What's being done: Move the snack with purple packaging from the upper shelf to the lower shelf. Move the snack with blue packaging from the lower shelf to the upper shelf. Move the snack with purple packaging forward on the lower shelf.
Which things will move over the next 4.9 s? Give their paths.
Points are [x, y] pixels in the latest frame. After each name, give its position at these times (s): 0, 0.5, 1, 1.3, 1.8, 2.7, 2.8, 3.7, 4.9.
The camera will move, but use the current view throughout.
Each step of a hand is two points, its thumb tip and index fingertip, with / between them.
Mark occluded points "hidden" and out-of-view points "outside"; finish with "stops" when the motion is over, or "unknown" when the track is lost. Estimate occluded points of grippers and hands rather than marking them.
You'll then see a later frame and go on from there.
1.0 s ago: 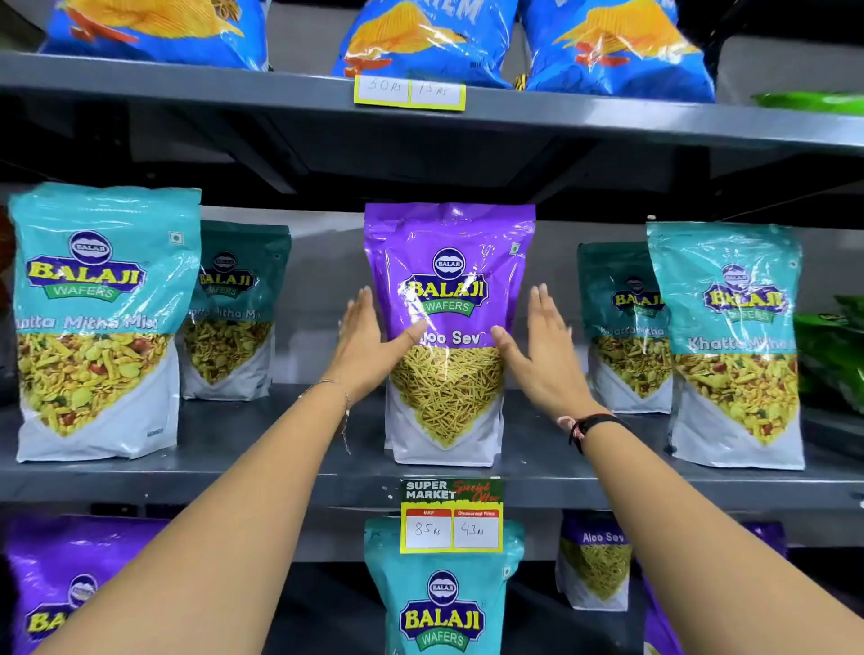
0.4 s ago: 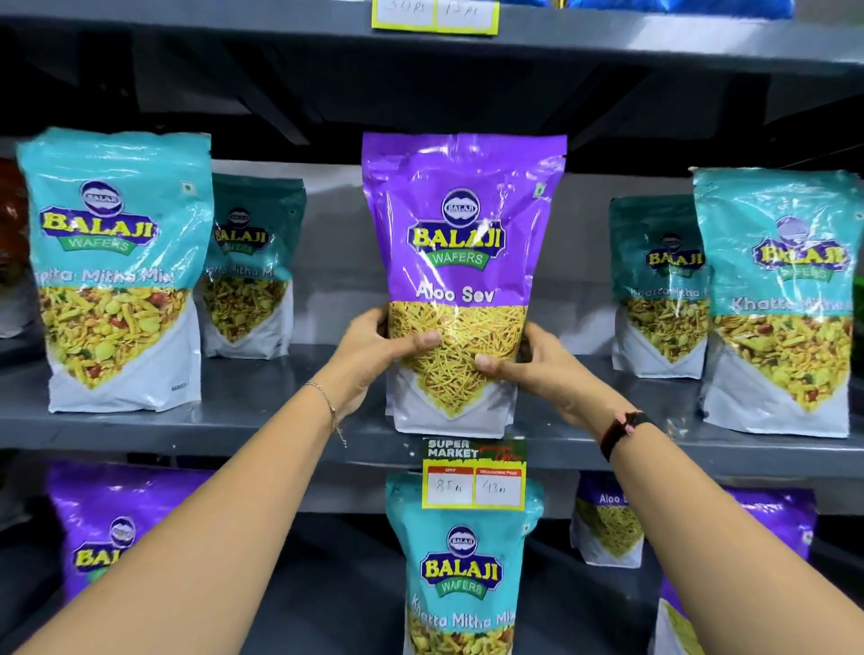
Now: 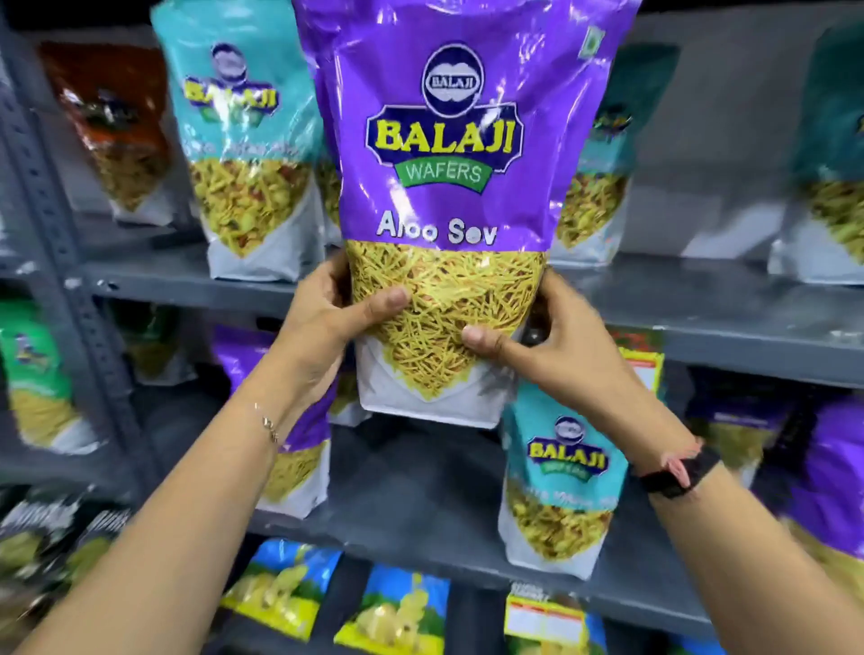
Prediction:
purple Balaji Aloo Sev pouch: [445, 203] [402, 433] [420, 433] [423, 438] [423, 438] [423, 438] [423, 438] [423, 438] [485, 444]
teal-blue Balaji Khatta Mitha Mix pouch: [563, 475] [563, 475] [563, 475] [563, 475] [564, 467] [662, 423] [690, 338] [631, 150] [613, 268]
left hand: [415, 300]/[396, 260] [388, 511]/[375, 465] [407, 485]/[396, 453] [408, 475]/[369, 429] [540, 518]/[495, 447] [616, 536]/[595, 441] [646, 473]/[610, 375] [593, 204]/[563, 181] [476, 520]/[455, 477]
right hand: [454, 337]/[482, 280] [407, 522]/[434, 461] [426, 502]/[450, 459] [433, 511]/[469, 456] [567, 510]/[620, 463] [669, 563]/[709, 491] [702, 499]/[752, 411] [653, 208]/[683, 184] [499, 521]/[513, 488]

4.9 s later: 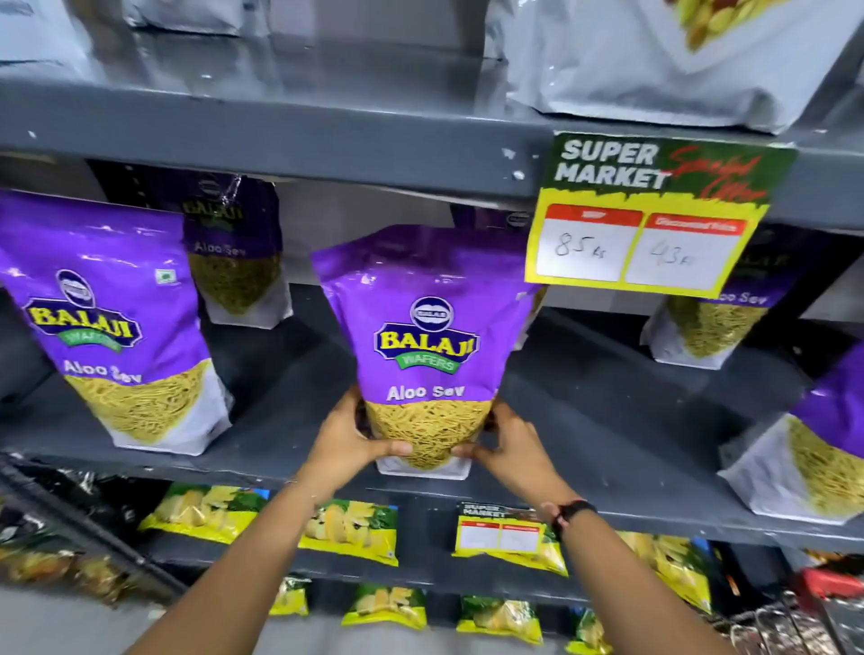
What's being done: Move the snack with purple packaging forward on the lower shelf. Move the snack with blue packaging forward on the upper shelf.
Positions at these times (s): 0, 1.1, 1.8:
purple Balaji Aloo Sev pouch: [427, 359] [547, 396] [547, 396]
teal-blue Balaji Khatta Mitha Mix pouch: [668, 47] [668, 47] outside
left hand: [417, 455]/[390, 399] [482, 437]/[433, 363] [648, 44]/outside
right hand: [448, 446]/[466, 403] [565, 442]/[620, 367] [754, 59]/outside

